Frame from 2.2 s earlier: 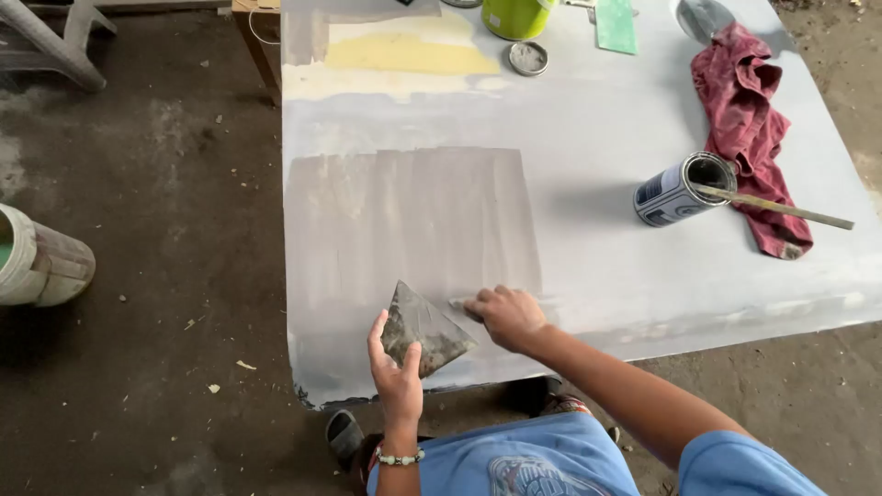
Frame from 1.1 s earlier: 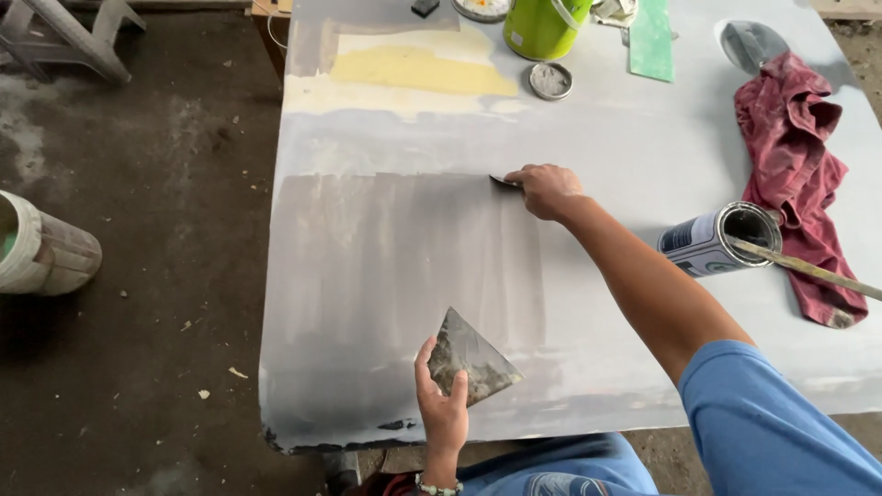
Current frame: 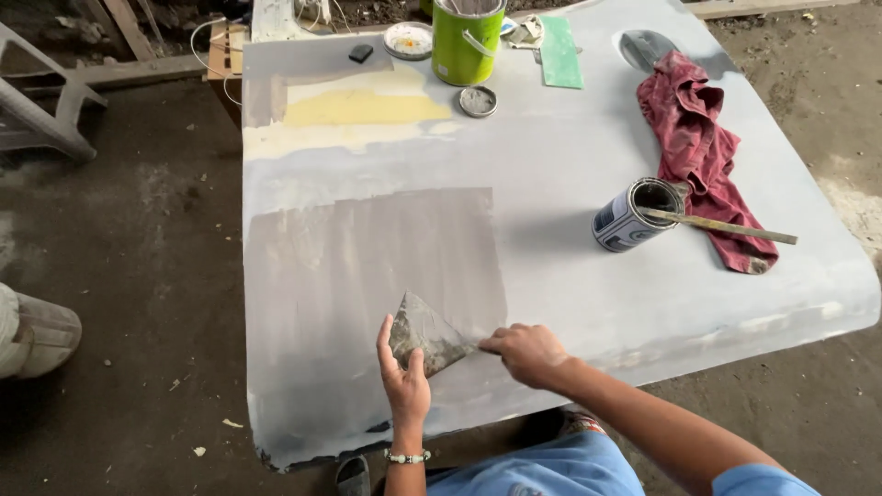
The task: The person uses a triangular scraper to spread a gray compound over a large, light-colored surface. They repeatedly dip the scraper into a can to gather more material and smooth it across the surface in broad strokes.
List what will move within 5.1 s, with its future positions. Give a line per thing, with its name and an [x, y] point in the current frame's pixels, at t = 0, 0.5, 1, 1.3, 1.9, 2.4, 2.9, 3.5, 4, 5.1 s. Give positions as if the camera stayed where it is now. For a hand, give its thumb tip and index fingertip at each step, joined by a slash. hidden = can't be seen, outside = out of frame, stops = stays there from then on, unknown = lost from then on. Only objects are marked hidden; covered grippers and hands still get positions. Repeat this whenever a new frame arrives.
mottled gray triangular scraper: [426, 339] [446, 324] [464, 307] [462, 311] [451, 321] [450, 326] [437, 321] [435, 322] [441, 331] [446, 365]
dark triangular scraper: [489, 347] [499, 203] [475, 190] [477, 197] [499, 296] [511, 296] [465, 195] [469, 242] [505, 346] [534, 317]
left hand: [416, 348]/[390, 316] [436, 335]/[426, 313] [455, 318]/[447, 300] [452, 323]/[442, 304] [442, 334]/[429, 314] [438, 338]/[427, 316] [430, 333]/[414, 307] [424, 333]/[407, 308] [432, 346]/[416, 317] [434, 377]/[422, 351]
right hand: [507, 354]/[483, 344] [515, 213]/[489, 202] [500, 191]/[478, 186] [497, 199]/[479, 193] [521, 306]/[501, 289] [530, 310]/[505, 296] [484, 196]/[461, 189] [494, 245]/[472, 237] [515, 360]/[498, 335] [556, 332]/[529, 313]

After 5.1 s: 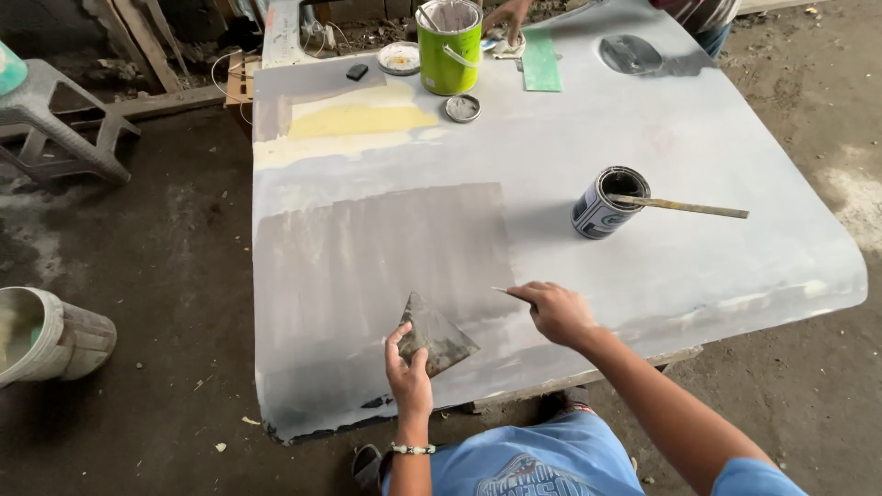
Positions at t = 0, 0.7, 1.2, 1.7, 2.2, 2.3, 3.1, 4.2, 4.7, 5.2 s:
mottled gray triangular scraper: [433, 338] [420, 343] [447, 305] [460, 265] [488, 277] [483, 277] [483, 269] [472, 294] [469, 310] [460, 303]
dark triangular scraper: [514, 292] [510, 320] [513, 303] [519, 313] [511, 186] [506, 180] [497, 204] [535, 321] [527, 222] [493, 178]
left hand: [422, 348]/[411, 325] [411, 355]/[397, 331] [438, 318]/[426, 298] [456, 283]/[418, 260] [482, 292]/[465, 265] [477, 293]/[455, 267] [475, 282]/[452, 257] [466, 308]/[441, 282] [462, 321]/[433, 299] [455, 314]/[428, 292]
right hand: [534, 305]/[509, 289] [522, 328]/[503, 320] [523, 306]/[513, 291] [528, 307]/[521, 299] [524, 191]/[509, 183] [520, 184]/[504, 176] [519, 209]/[501, 197] [545, 331]/[526, 313] [535, 228]/[514, 221] [513, 178]/[493, 174]

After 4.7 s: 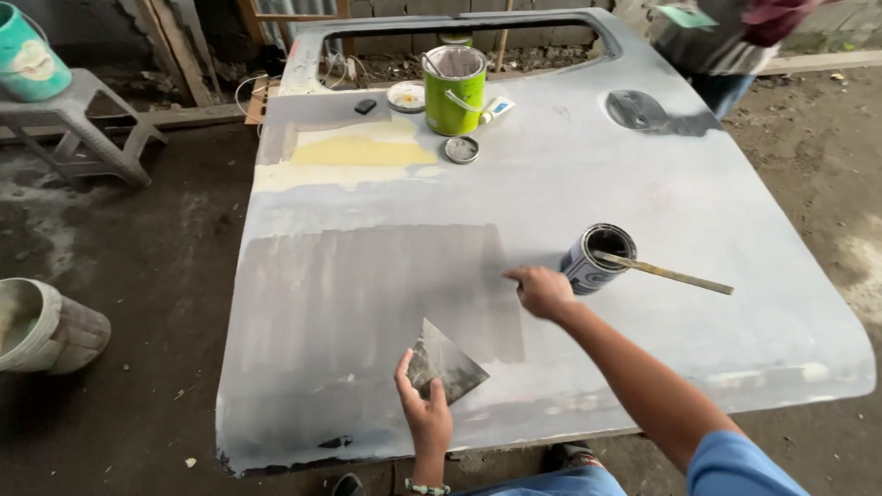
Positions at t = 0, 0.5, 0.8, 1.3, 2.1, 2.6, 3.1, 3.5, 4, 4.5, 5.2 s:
mottled gray triangular scraper: [444, 366] [437, 357] [433, 356] [431, 359] [424, 370] [428, 371] [435, 365] [435, 367] [463, 363] [466, 340] [573, 268]
dark triangular scraper: [514, 277] [486, 227] [483, 234] [480, 298] [502, 397] [513, 420] [519, 394] [519, 439] [521, 416] [563, 379] [590, 294]
left hand: [435, 378]/[408, 351] [430, 369]/[405, 342] [426, 369]/[401, 342] [424, 371]/[398, 344] [417, 381]/[393, 349] [419, 382]/[396, 351] [425, 376]/[405, 345] [426, 378]/[406, 345] [455, 373]/[434, 341] [457, 352]/[423, 328] [560, 280]/[550, 248]
right hand: [521, 284]/[501, 274] [505, 228]/[486, 223] [506, 236]/[486, 230] [498, 305]/[482, 295] [516, 413]/[501, 391] [525, 435]/[504, 410] [534, 409]/[519, 385] [535, 447]/[518, 422] [527, 421]/[522, 403] [570, 386]/[569, 368] [613, 313]/[605, 276]

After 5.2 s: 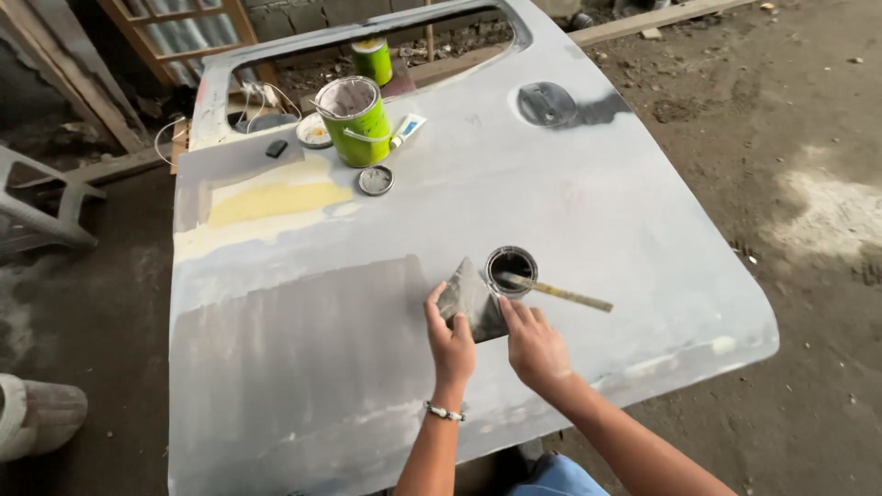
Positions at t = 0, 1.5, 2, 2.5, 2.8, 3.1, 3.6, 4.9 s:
mottled gray triangular scraper: [469, 300] [329, 445] [312, 468] [321, 471] [321, 472] [314, 483] [327, 420] [468, 258]
dark triangular scraper: [493, 318] [321, 490] [374, 386] [385, 411] [338, 376] [331, 399] [334, 449] [468, 284]
left hand: [457, 314]/[444, 284] [322, 472]/[322, 450] [282, 484]/[304, 469] [293, 481]/[308, 466] [291, 483]/[309, 469] [284, 493]/[299, 479] [323, 442]/[339, 423] [445, 256]/[479, 254]
right hand: [516, 333]/[505, 298] outside/[330, 475] [387, 393]/[374, 381] [395, 412]/[385, 404] [360, 383]/[345, 368] [351, 405]/[332, 389] [351, 466]/[335, 431] [474, 305]/[472, 270]

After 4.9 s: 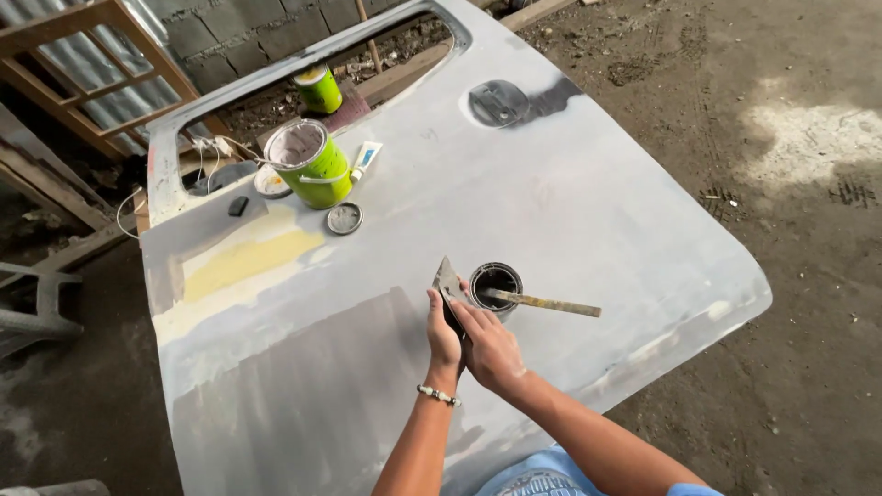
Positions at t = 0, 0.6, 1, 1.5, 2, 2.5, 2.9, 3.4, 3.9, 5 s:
mottled gray triangular scraper: [449, 287] [462, 277] [458, 275] [464, 263] [454, 260] [455, 247] [460, 245] [467, 248] [464, 250] [515, 322]
dark triangular scraper: [453, 316] [468, 309] [470, 287] [469, 296] [462, 296] [460, 278] [463, 272] [476, 274] [476, 277] [517, 251]
left hand: [425, 291]/[460, 279] [441, 274]/[463, 252] [446, 274]/[472, 260] [438, 259]/[463, 237] [417, 246]/[459, 238] [423, 243]/[464, 233] [432, 248]/[469, 239] [452, 257]/[473, 241] [449, 258]/[474, 247] [504, 296]/[511, 299]
right hand: [465, 336]/[455, 301] [480, 326]/[466, 296] [484, 294]/[473, 262] [482, 315]/[468, 285] [487, 324]/[465, 289] [481, 301]/[465, 265] [480, 296]/[467, 260] [488, 285]/[474, 254] [484, 290]/[470, 259] [524, 225]/[508, 243]

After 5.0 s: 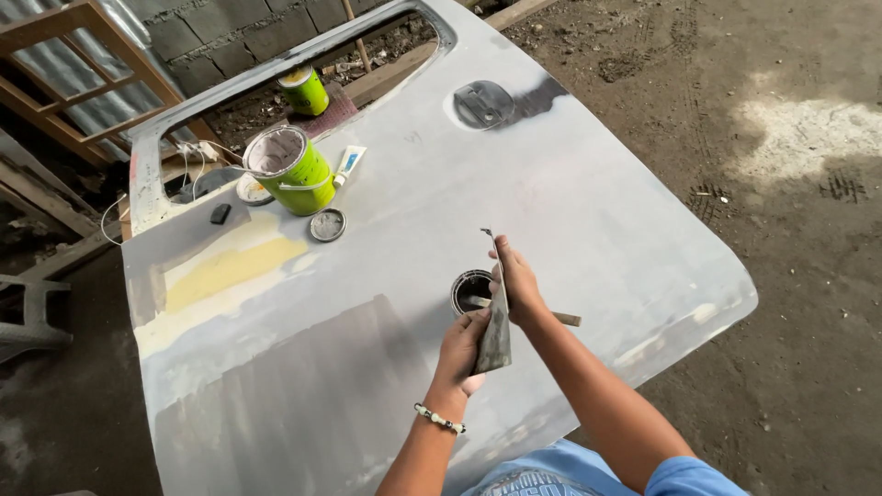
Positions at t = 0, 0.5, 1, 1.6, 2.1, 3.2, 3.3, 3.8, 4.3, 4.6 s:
mottled gray triangular scraper: [493, 338] [474, 308] [451, 309] [450, 313] [443, 323] [507, 375] [502, 383] [449, 449] [430, 479] [449, 467]
dark triangular scraper: [496, 265] [481, 363] [511, 357] [487, 322] [487, 336] [589, 291] [580, 296] [468, 485] outside [463, 481]
open blue and white can: [474, 293] [474, 293] [474, 293] [474, 293] [474, 293] [562, 263] [553, 260] stops
flat wooden stir stick: [554, 317] [554, 317] [554, 317] [554, 317] [554, 317] [608, 237] [601, 231] stops
left hand: [482, 312]/[490, 314] [458, 291]/[464, 297] [429, 286]/[429, 283] [430, 289]/[428, 276] [418, 307]/[429, 305] [479, 363]/[481, 360] [476, 379]/[480, 371] [452, 471]/[459, 458] outside/[427, 459] [441, 483]/[445, 454]
right hand: [503, 238]/[488, 256] [480, 325]/[473, 336] [514, 358]/[516, 344] [495, 307]/[496, 302] [502, 321]/[495, 320] [602, 275]/[600, 280] [594, 287]/[592, 288] outside/[467, 478] outside outside/[463, 466]

